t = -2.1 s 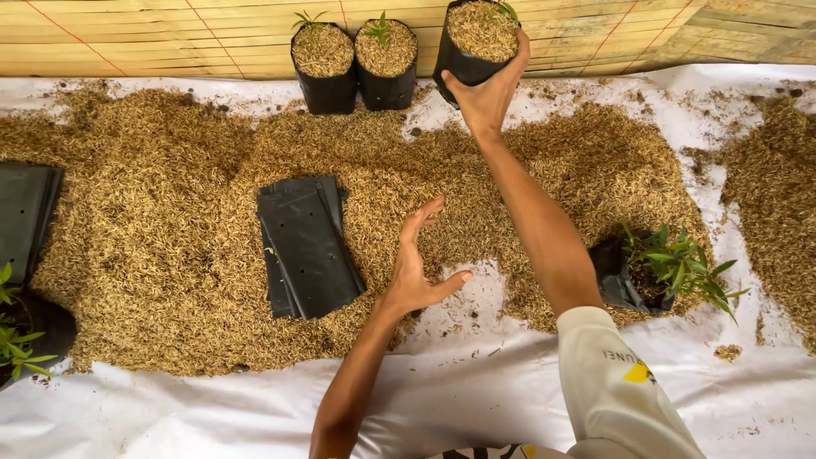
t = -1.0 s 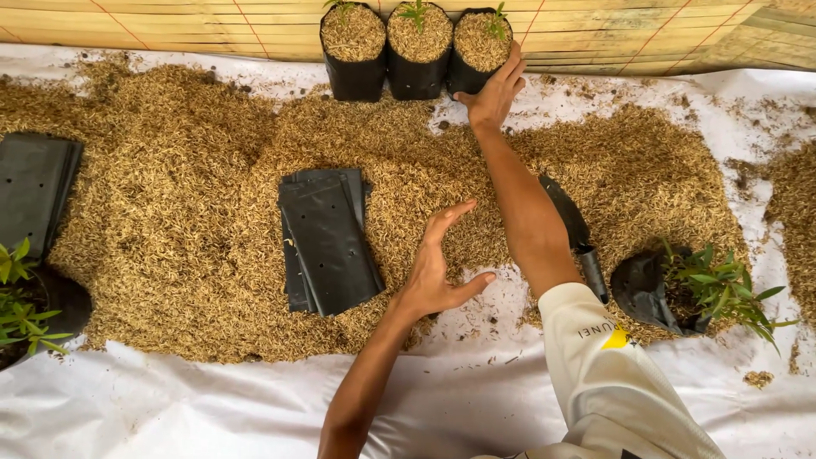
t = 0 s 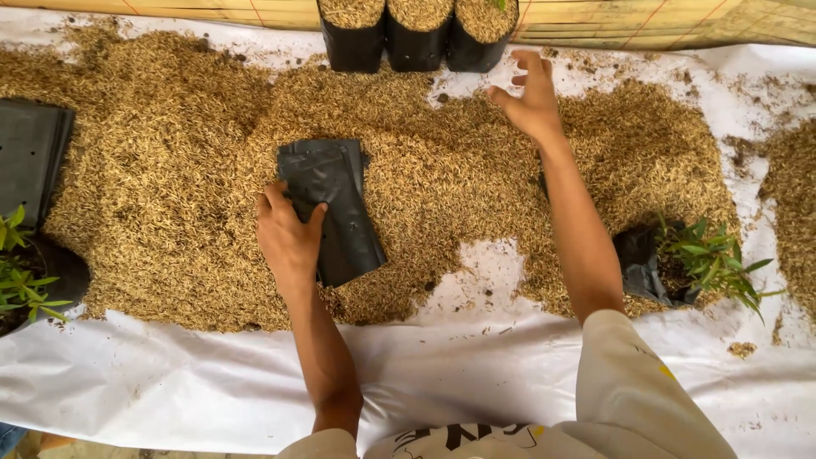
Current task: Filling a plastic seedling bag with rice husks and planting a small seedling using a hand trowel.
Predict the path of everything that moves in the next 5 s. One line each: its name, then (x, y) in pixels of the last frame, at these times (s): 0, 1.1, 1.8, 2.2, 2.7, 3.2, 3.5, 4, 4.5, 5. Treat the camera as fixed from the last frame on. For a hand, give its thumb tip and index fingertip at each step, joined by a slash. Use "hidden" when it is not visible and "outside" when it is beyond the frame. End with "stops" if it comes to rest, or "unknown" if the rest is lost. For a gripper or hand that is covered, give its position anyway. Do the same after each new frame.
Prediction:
empty black plastic seedling bag: (334, 214) (488, 216) (503, 275) (492, 279) (492, 271) (479, 274) (485, 267) stops
black hand trowel: (543, 185) (543, 185) (543, 185) (543, 185) (543, 185) (543, 185) (563, 206) (524, 141) (431, 97) (651, 64)
left hand: (319, 208)/(280, 185) (414, 201)/(397, 180) (461, 256)/(469, 239) (468, 253)/(473, 243) (469, 260)/(478, 249) (453, 249)/(462, 238) (457, 241)/(454, 234) (457, 244)/(468, 238) (454, 241)/(463, 227) (457, 246)/(465, 232)
right hand: (488, 92)/(516, 49) (544, 207)/(551, 189) (542, 257)/(534, 244) (516, 284)/(498, 278) (484, 276)/(474, 277) (495, 269)/(486, 264) (559, 254)/(597, 215) (552, 151)/(548, 134) (466, 108)/(451, 89) (701, 77)/(706, 74)

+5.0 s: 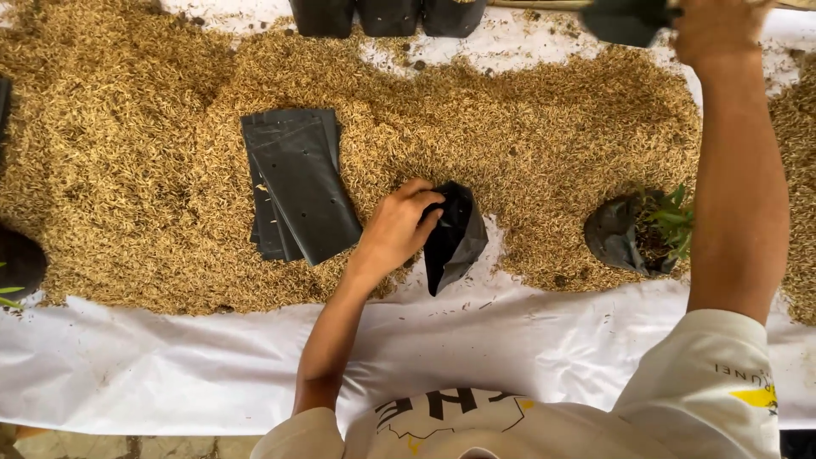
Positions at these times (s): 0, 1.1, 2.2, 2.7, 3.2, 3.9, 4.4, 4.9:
empty black plastic seedling bag: (454, 236) (457, 236) (452, 235) (453, 234) (461, 237) (472, 245) (477, 252) (471, 270)
black hand trowel: (634, 19) (556, 62) (434, 59) (474, 75) (578, 123) (514, 153) (521, 163) (491, 187)
left hand: (432, 214)/(440, 200) (434, 214)/(442, 199) (421, 216)/(437, 194) (423, 217)/(437, 196) (440, 220)/(450, 197) (461, 228)/(474, 200) (440, 249)/(465, 230) (445, 250)/(465, 230)
right hand: (683, 34)/(689, 31) (580, 71)/(563, 65) (453, 77)/(439, 63) (480, 77)/(470, 70) (619, 144)/(602, 126) (482, 230)/(514, 187) (517, 232)/(526, 194) (473, 253)/(504, 217)

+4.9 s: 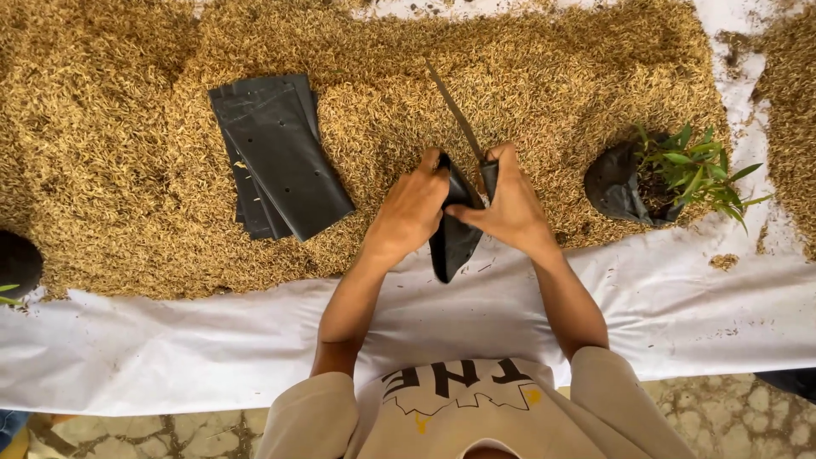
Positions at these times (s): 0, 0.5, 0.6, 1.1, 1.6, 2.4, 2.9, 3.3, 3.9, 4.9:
empty black plastic seedling bag: (454, 223) (455, 215) (456, 213) (469, 202) (395, 200) (397, 197) (407, 201) (405, 200) (413, 194) (463, 215)
black hand trowel: (468, 131) (458, 142) (458, 137) (494, 114) (507, 228) (507, 237) (535, 217) (554, 174) (539, 208) (552, 163)
left hand: (426, 205)/(445, 181) (424, 202)/(446, 177) (421, 200)/(445, 178) (438, 197)/(449, 180) (361, 169)/(362, 163) (365, 166)/(366, 160) (375, 167)/(377, 158) (374, 170)/(376, 161) (387, 165)/(389, 160) (442, 175)/(441, 155)
right hand: (455, 205)/(485, 163) (456, 224)/(484, 179) (469, 214)/(486, 174) (499, 178)/(511, 147) (533, 231)/(529, 232) (538, 266)/(528, 250) (560, 235)/(553, 218) (569, 218)/(559, 208) (552, 235)/(560, 217) (559, 185)/(571, 163)

